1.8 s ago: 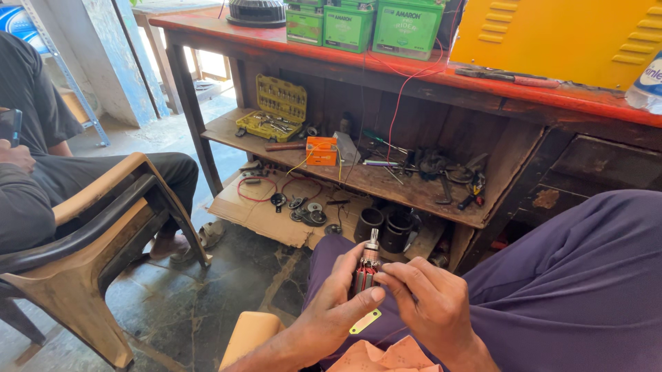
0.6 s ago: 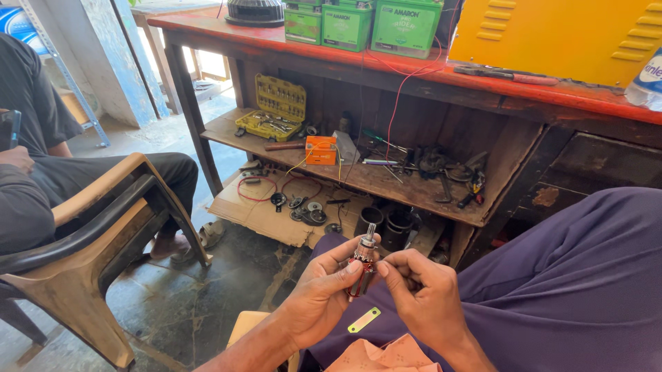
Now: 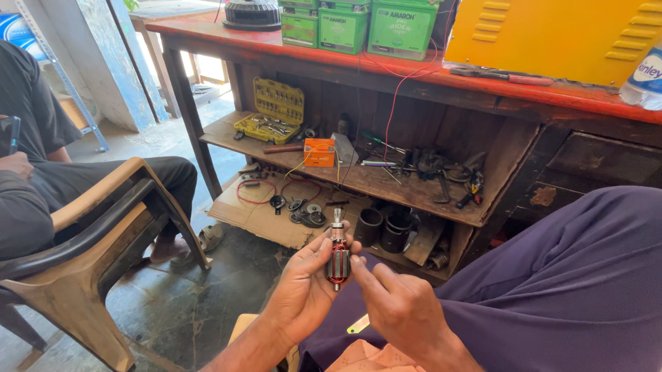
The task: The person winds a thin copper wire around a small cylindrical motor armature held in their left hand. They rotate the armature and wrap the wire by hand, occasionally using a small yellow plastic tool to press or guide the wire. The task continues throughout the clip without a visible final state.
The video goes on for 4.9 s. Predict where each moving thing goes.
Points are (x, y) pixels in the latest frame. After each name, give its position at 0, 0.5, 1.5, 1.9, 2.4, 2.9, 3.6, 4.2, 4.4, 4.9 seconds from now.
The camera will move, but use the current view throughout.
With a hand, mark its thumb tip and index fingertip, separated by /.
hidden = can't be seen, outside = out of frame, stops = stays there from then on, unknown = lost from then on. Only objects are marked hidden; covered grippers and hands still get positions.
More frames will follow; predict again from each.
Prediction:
small motor armature with copper wire windings: (337, 258) (328, 260) (338, 273) (340, 277) (348, 279) (352, 275) (353, 279) (345, 278) (346, 279) (334, 273)
left hand: (326, 239)/(344, 226) (331, 244)/(336, 235) (351, 259)/(350, 253) (350, 250)/(351, 274) (356, 257)/(369, 251) (358, 262)/(366, 233) (353, 260)/(370, 253) (344, 250)/(362, 253) (338, 245)/(362, 245) (322, 240)/(345, 239)
right hand: (368, 284)/(355, 258) (341, 312)/(338, 296) (351, 303)/(347, 295) (354, 289)/(354, 279) (364, 279)/(365, 272) (366, 277)/(368, 272) (371, 271)/(374, 268) (367, 275)/(366, 266) (366, 274)/(365, 267) (352, 288)/(353, 280)

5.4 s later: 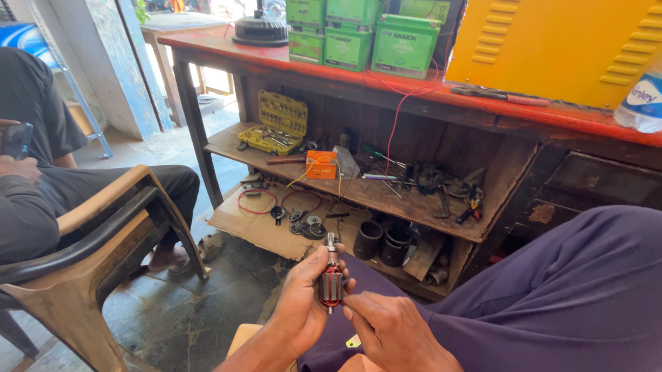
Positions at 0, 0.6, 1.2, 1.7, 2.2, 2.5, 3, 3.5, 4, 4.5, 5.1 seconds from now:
small motor armature with copper wire windings: (331, 281) (334, 285) (340, 274) (340, 289) (347, 289) (355, 291) (362, 288) (366, 289) (367, 287) (352, 275) (347, 274)
left hand: (321, 249)/(340, 249) (326, 268)/(337, 257) (349, 271)/(342, 245) (352, 264)/(349, 253) (360, 264)/(360, 274) (371, 281)/(368, 254) (380, 310)/(374, 251) (363, 296)/(378, 264) (356, 283)/(374, 254) (339, 261)/(357, 245) (342, 265)/(351, 246)
right hand: (347, 315)/(346, 304) (341, 299)/(345, 290) (345, 286)/(346, 282) (359, 314)/(358, 306) (365, 297)/(369, 288) (372, 292)/(375, 287) (379, 291)/(378, 283) (387, 285)/(385, 272) (389, 284)/(388, 276) (373, 294)/(369, 277) (357, 317)/(358, 308)

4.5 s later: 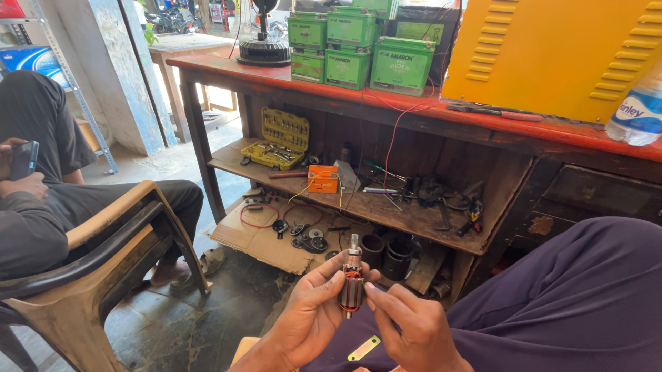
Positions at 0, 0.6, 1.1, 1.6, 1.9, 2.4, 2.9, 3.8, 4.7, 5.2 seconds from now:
left hand: (339, 270)/(357, 254) (342, 274)/(351, 255) (345, 278)/(346, 251) (345, 277)/(348, 251) (345, 279)/(348, 251) (342, 276)/(363, 254) (343, 282)/(365, 253) (344, 274)/(368, 256) (355, 298)/(355, 253) (365, 308)/(362, 262)
right hand: (373, 303)/(369, 286) (357, 327)/(358, 318) (355, 335)/(352, 323) (356, 335)/(351, 326) (355, 336)/(351, 326) (354, 344)/(349, 331) (353, 345)/(349, 332) (351, 350)/(350, 339) (351, 344)/(350, 330) (352, 344)/(349, 332)

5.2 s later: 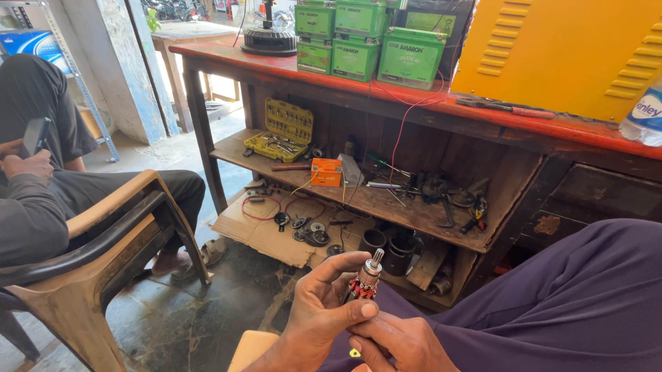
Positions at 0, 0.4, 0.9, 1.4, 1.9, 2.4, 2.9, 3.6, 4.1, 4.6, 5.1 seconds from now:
small motor armature with copper wire windings: (361, 293) (363, 288) (362, 289) (361, 289) (360, 287) (359, 295) (354, 305) (369, 322) (374, 324) (374, 311) (372, 300)
left hand: (372, 306)/(369, 259) (362, 288)/(361, 248) (367, 293)/(354, 262) (368, 299)/(343, 275) (366, 290)/(347, 270) (362, 281)/(359, 278) (333, 264)/(369, 292) (360, 301)/(384, 304) (390, 347)/(385, 300) (376, 341)/(389, 284) (368, 335)/(373, 257)
right hand: (357, 342)/(354, 330) (355, 345)/(355, 334) (354, 346)/(357, 336) (355, 345)/(358, 336) (354, 345)/(357, 335) (360, 339)/(362, 329) (371, 321)/(356, 322) (375, 313)/(375, 302) (381, 317)/(387, 305) (384, 297)/(390, 291) (389, 296)/(393, 289)

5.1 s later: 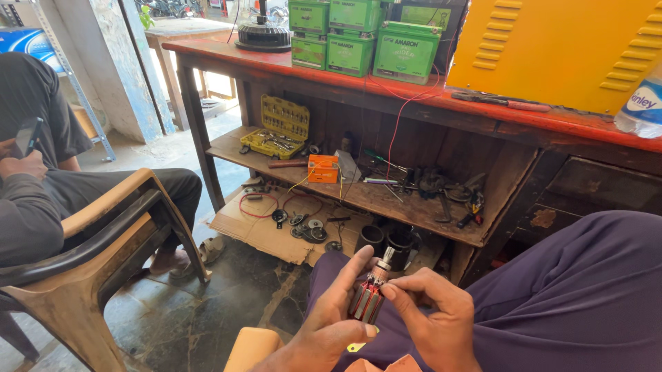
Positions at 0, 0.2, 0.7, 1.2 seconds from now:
small motor armature with copper wire windings: (369, 297) (368, 297) (363, 310) (365, 315)
left hand: (365, 332)/(370, 253) (354, 331)/(382, 258) (354, 300)/(380, 275) (352, 299)/(384, 281)
right hand: (386, 292)/(390, 285) (387, 297)/(389, 289) (384, 311)/(385, 301) (389, 309)/(388, 299)

